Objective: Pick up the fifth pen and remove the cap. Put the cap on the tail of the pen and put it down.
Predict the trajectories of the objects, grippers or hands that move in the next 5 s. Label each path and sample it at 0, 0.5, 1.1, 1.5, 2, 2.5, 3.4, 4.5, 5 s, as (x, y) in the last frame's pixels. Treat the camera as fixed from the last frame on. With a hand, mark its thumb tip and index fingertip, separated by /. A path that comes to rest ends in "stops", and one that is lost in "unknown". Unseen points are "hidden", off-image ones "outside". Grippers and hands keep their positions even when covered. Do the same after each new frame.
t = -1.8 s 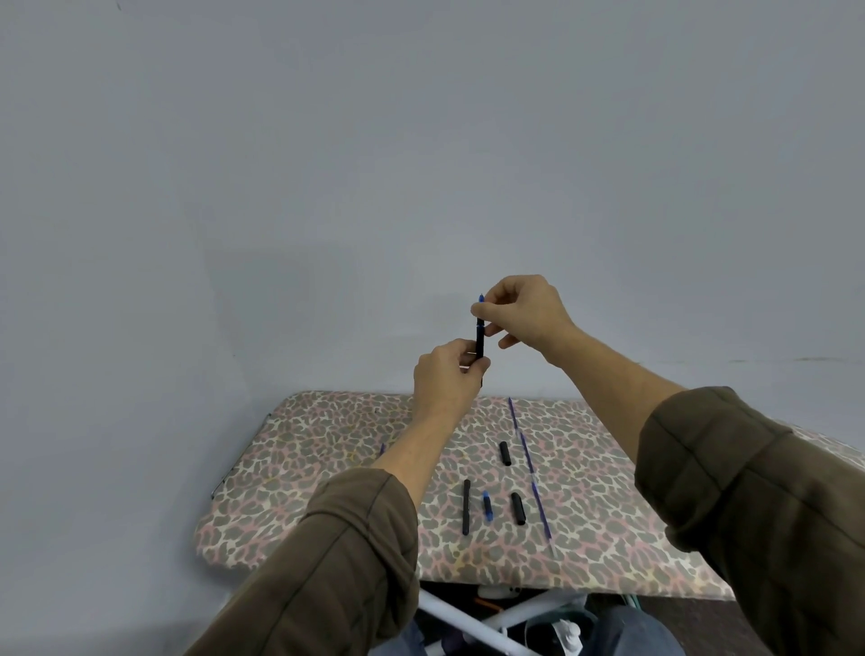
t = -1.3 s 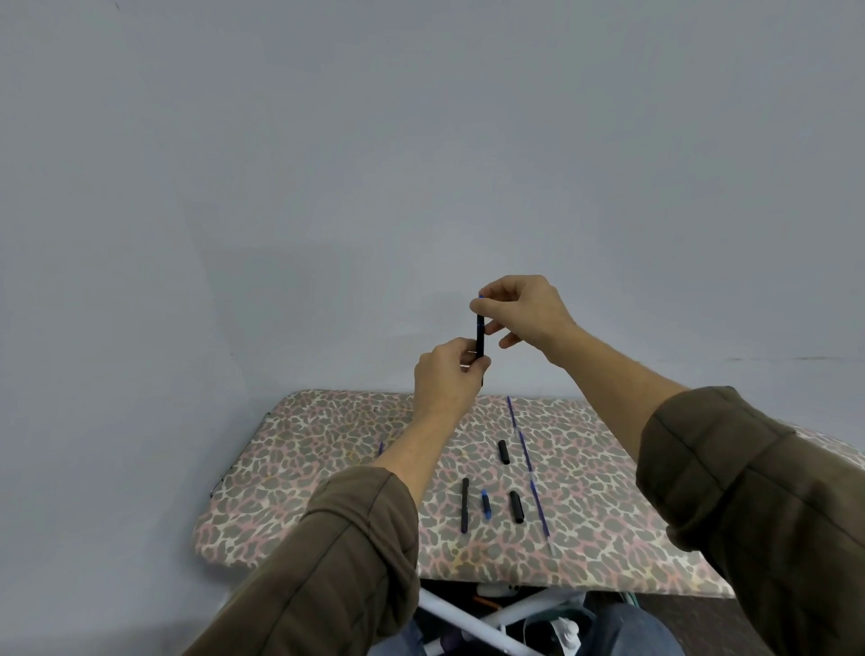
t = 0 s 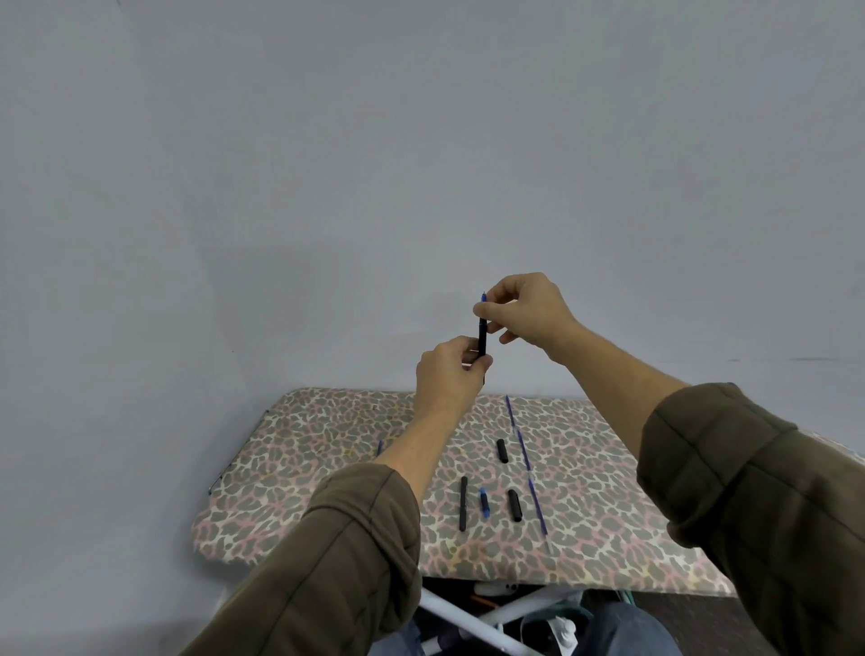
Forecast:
black pen with blue tip: (482, 338) (481, 339) (481, 339) (481, 340) (484, 344) (480, 355) (464, 370) (485, 356) (485, 354)
black pen cap: (501, 450) (501, 450) (501, 450) (501, 450) (501, 450) (501, 450) (501, 446) (493, 294) (493, 292)
left hand: (486, 357)/(482, 348) (485, 358)/(482, 349) (486, 358)/(481, 349) (485, 359)/(480, 350) (488, 364)/(483, 354) (485, 374)/(480, 366) (470, 384)/(454, 349) (489, 375)/(480, 333) (489, 372)/(480, 330)
right hand: (482, 311)/(487, 311) (481, 309)/(484, 310) (479, 311)/(487, 312) (481, 314)/(484, 314) (483, 317)/(495, 321) (478, 330)/(486, 335) (505, 447)/(509, 441) (490, 300)/(489, 296) (491, 298)/(488, 293)

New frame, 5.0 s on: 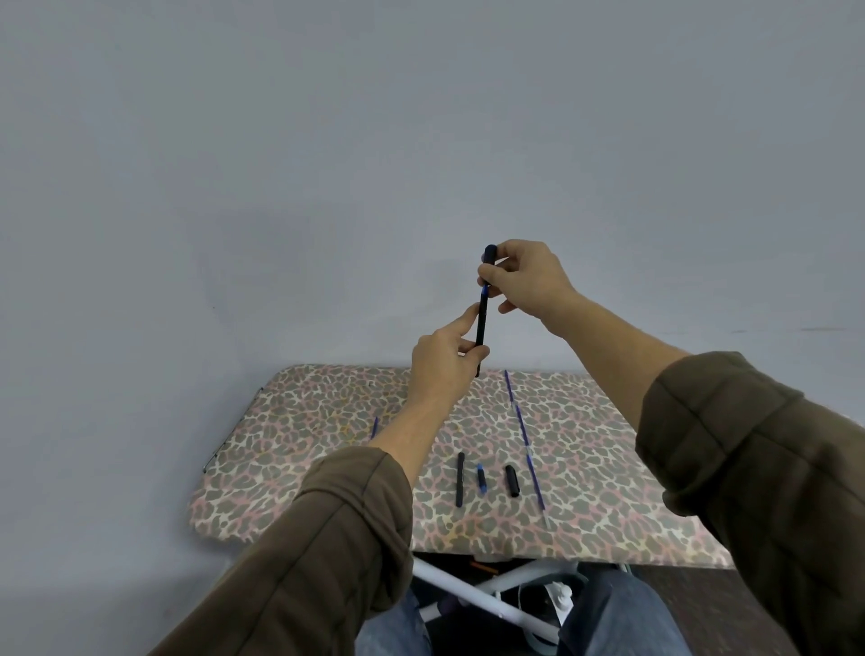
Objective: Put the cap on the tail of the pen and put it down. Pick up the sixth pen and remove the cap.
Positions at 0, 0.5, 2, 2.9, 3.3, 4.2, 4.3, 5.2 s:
black pen with blue tip: (481, 329) (480, 319) (476, 291) (462, 350) (458, 380) (456, 387) stops
black pen cap: (488, 262) (481, 278) (477, 260) (462, 319) (455, 357) (454, 369) stops
left hand: (486, 348)/(476, 303) (482, 338)/(474, 320) (474, 319)/(475, 316) (431, 343)/(436, 364) (420, 350)/(426, 365) (414, 356)/(423, 369) (418, 358)/(423, 373) (414, 418)/(415, 439)
right hand: (487, 269)/(485, 265) (481, 287)/(478, 284) (476, 298)/(496, 263) (472, 340)/(472, 344) (466, 369)/(466, 366) (463, 371)/(468, 373) (470, 371)/(471, 375) (461, 435)/(463, 440)

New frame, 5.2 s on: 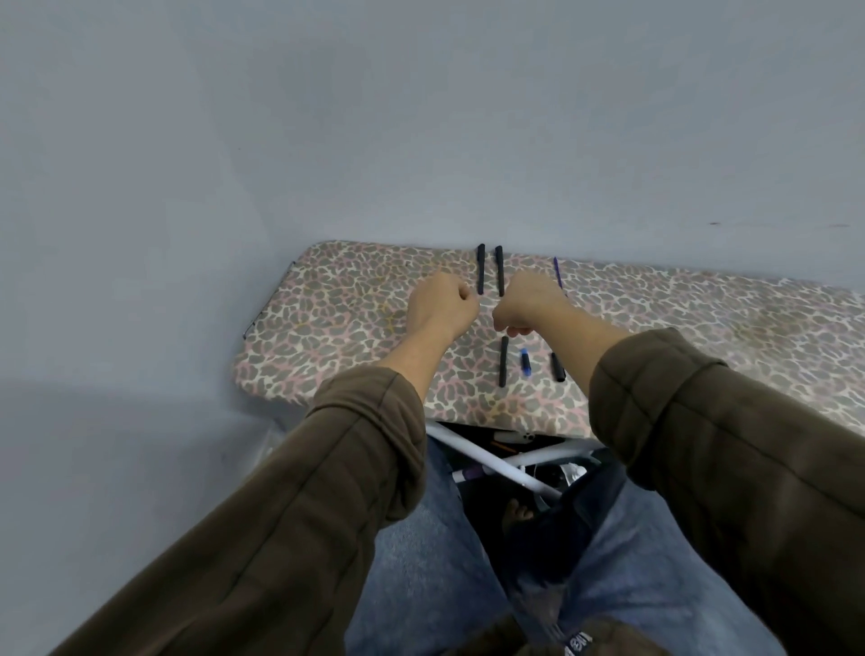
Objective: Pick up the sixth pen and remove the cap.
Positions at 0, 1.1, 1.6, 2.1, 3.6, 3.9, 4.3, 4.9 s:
black pen barrel: (503, 361) (472, 279) (411, 237) (377, 240) (561, 192) (593, 183) (597, 168) (568, 178)
blue ink refill: hidden hidden (410, 318) (410, 318) (608, 94) (640, 84) (627, 102) (585, 137)
left hand: (460, 297)/(461, 318) (470, 255)/(468, 266) (414, 227)/(414, 232) (384, 232)/(383, 226) (568, 190)/(569, 193) (599, 181)/(598, 187) (601, 165)/(601, 169) (576, 173)/(575, 172)
right hand: (509, 318)/(510, 323) (478, 248)/(471, 247) (419, 192)/(423, 210) (424, 279)/(428, 285) (617, 96)/(616, 86) (644, 87)/(644, 74) (629, 97)/(631, 86) (591, 113)/(587, 127)

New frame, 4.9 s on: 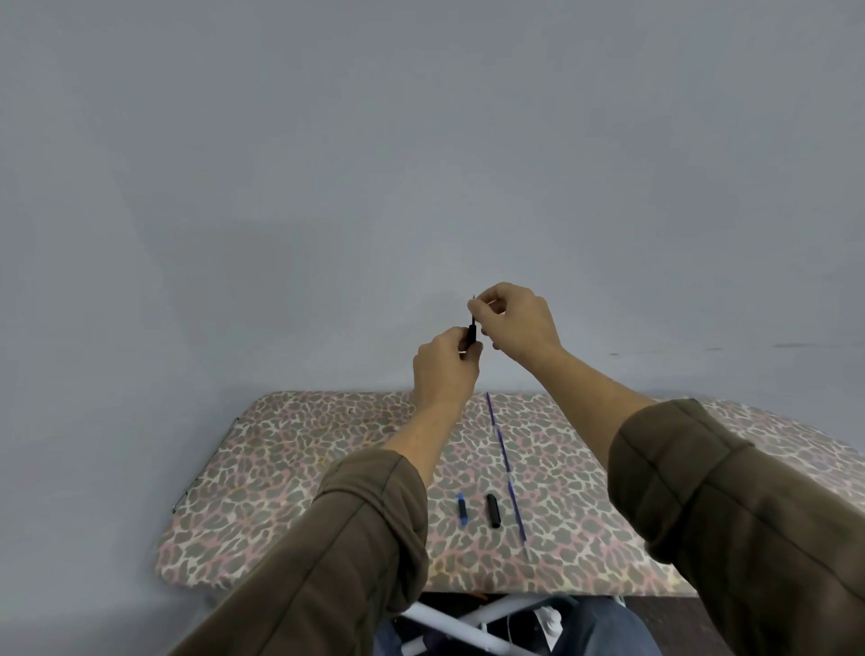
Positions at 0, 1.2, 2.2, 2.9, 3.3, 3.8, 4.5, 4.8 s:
black pen barrel: (468, 348) (416, 364) (453, 356) (461, 353) (461, 351) (460, 356) stops
blue ink refill: (473, 319) (415, 335) (455, 323) (464, 321) (464, 322) hidden hidden hidden
black and blue pen grip tip: hidden (459, 511) (462, 287) (467, 293) (466, 295) (458, 309) (460, 314) (462, 315)
left hand: (475, 341)/(476, 339) (419, 360)/(411, 330) (455, 351)/(451, 320) (464, 349)/(459, 315) (463, 346)/(458, 313) (461, 343)/(459, 332) (462, 350)/(458, 336) (462, 351)/(459, 338)
right hand: (476, 301)/(476, 308) (461, 498)/(465, 492) (477, 271)/(466, 274) (475, 280)/(466, 280) (472, 293)/(463, 281) (463, 302)/(457, 302) (460, 294)/(461, 304) (471, 297)/(466, 307)

